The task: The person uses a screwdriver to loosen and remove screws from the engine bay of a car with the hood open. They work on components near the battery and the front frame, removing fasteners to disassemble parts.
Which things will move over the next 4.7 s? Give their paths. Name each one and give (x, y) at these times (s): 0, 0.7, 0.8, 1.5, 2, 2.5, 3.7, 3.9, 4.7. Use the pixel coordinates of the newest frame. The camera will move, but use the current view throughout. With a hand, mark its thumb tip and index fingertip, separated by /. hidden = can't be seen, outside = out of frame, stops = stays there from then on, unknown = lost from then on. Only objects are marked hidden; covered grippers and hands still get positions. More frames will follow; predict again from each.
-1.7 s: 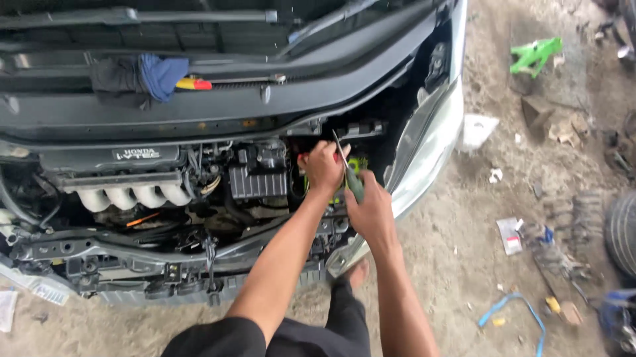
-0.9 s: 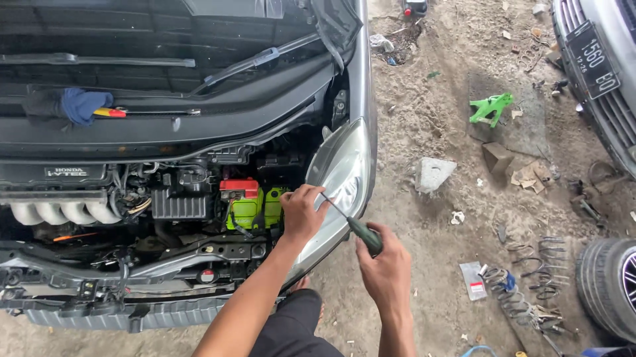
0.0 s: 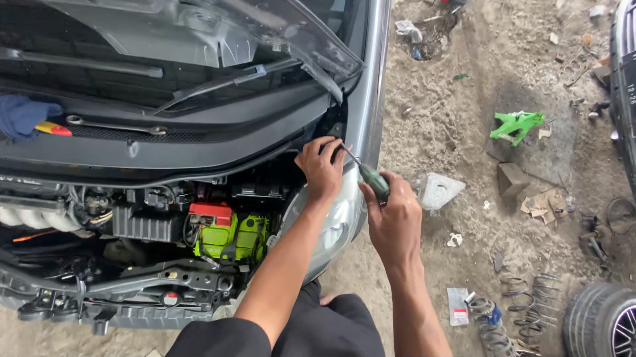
green-handled screwdriver: (366, 173) (367, 143) (367, 132) (365, 120) (370, 126) (383, 129) (385, 128) (383, 129) (378, 132)
left hand: (344, 149)/(340, 141) (340, 141)/(337, 137) (341, 140)/(337, 138) (341, 138)/(339, 136) (341, 140)/(340, 135) (339, 141)/(340, 135) (340, 141)/(342, 136) (340, 141)/(342, 135) (344, 130)/(343, 125)
right hand: (361, 184)/(381, 174) (359, 150)/(378, 147) (368, 125)/(378, 125) (361, 104)/(375, 111) (362, 125)/(370, 107) (369, 127)/(387, 126) (376, 124)/(392, 124) (375, 127)/(388, 127) (374, 134)/(386, 136)

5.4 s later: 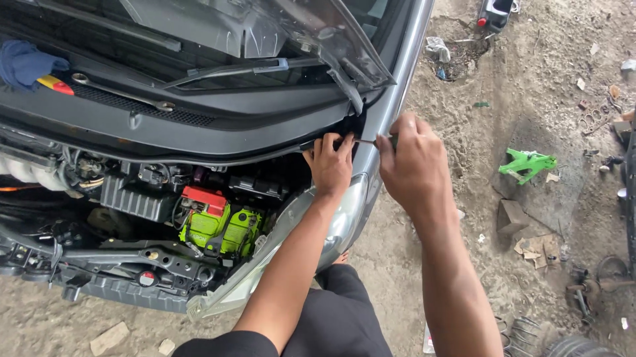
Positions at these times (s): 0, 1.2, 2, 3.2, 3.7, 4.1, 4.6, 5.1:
green-handled screwdriver: (386, 143) (379, 142) (377, 144) (371, 150) (372, 151) (368, 167) (317, 238) (250, 310)
left hand: (351, 141)/(353, 138) (349, 141)/(353, 138) (348, 140)/(352, 136) (347, 141)/(351, 138) (348, 140)/(350, 137) (347, 144)/(349, 137) (310, 189)/(309, 172) (248, 256)/(245, 241)
right hand: (382, 139)/(394, 138) (374, 129)/(396, 132) (371, 147)/(387, 127) (362, 154)/(385, 121) (381, 136)/(401, 139) (373, 156)/(385, 171) (313, 256)/(330, 245) (246, 334)/(262, 310)

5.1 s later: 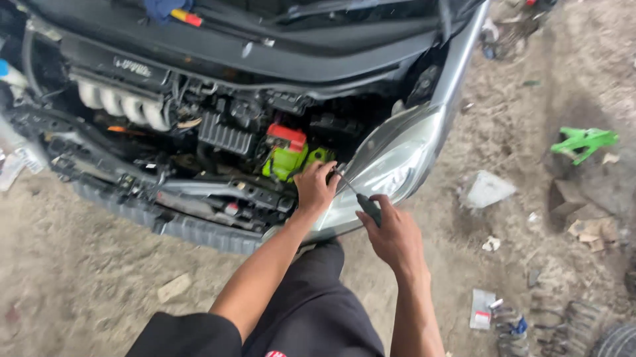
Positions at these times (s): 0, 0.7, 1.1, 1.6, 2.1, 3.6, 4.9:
green-handled screwdriver: (362, 199) (292, 167) (279, 154) (273, 154) (268, 138) (271, 134) (257, 200)
left hand: (338, 178)/(336, 164) (281, 149)/(276, 138) (276, 144)/(277, 137) (278, 145)/(276, 134) (279, 142)/(277, 136) (281, 145)/(283, 140) (269, 201)/(272, 196)
right hand: (361, 216)/(370, 202) (294, 177)/(303, 164) (277, 164)/(289, 155) (261, 165)/(282, 164) (265, 144)/(279, 146) (261, 134)/(279, 135) (250, 207)/(262, 200)

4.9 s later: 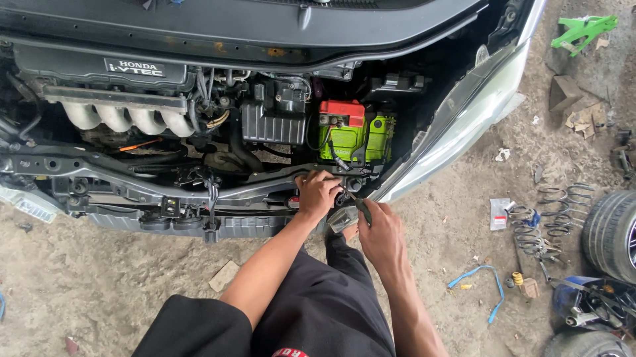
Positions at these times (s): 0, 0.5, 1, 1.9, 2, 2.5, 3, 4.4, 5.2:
right hand: (359, 215)/(362, 202) (360, 199)/(371, 197) (364, 188)/(368, 200) (358, 202)/(368, 193) (364, 195)/(371, 195) (362, 207)/(371, 209) (361, 213)/(367, 207) (364, 208)/(369, 206) (366, 195)/(378, 198)

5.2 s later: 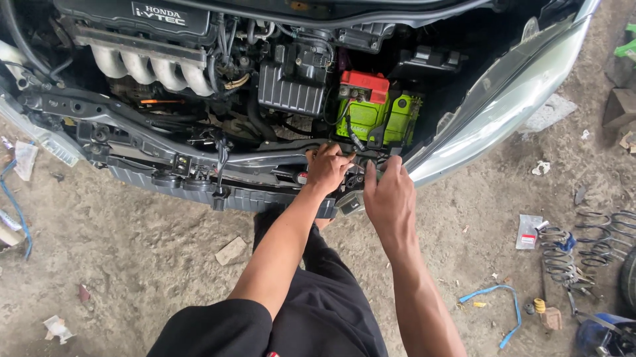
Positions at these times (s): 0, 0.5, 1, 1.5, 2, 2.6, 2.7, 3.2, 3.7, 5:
green-handled screwdriver: (374, 172) (374, 174) (375, 170) (377, 155) (382, 145) (379, 149) (381, 150) (377, 156) (374, 154) (377, 203)
left hand: (349, 165)/(352, 160) (353, 162)/(351, 151) (353, 154)/(350, 148) (358, 153)/(355, 153) (360, 151)/(356, 151) (358, 151)/(357, 151) (358, 151)/(356, 152) (357, 152)/(355, 152) (356, 151)/(356, 150) (361, 211)/(362, 187)
right hand: (369, 165)/(382, 172) (374, 177)/(379, 171) (372, 171)/(376, 166) (373, 158)/(384, 148) (379, 140)/(397, 143) (373, 154)/(386, 141) (379, 144)/(391, 142) (372, 153)/(387, 147) (371, 151)/(384, 148) (378, 209)/(384, 199)

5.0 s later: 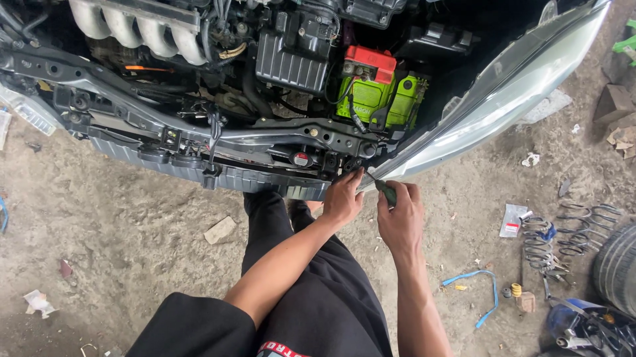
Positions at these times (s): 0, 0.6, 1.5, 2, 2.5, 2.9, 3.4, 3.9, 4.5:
green-handled screwdriver: (382, 187) (387, 183) (382, 178) (383, 177) (384, 180) (387, 181) (389, 179) stops
left hand: (361, 195)/(363, 170) (363, 189)/(365, 166) (366, 171)/(365, 168) (363, 169)/(364, 169) (361, 168)/(366, 165) stops
right hand: (383, 194)/(389, 183) (386, 184)/(394, 183) (379, 173)/(386, 181) (377, 174)/(389, 180) (375, 185)/(395, 176) (381, 189)/(397, 178) (384, 177)/(398, 179) stops

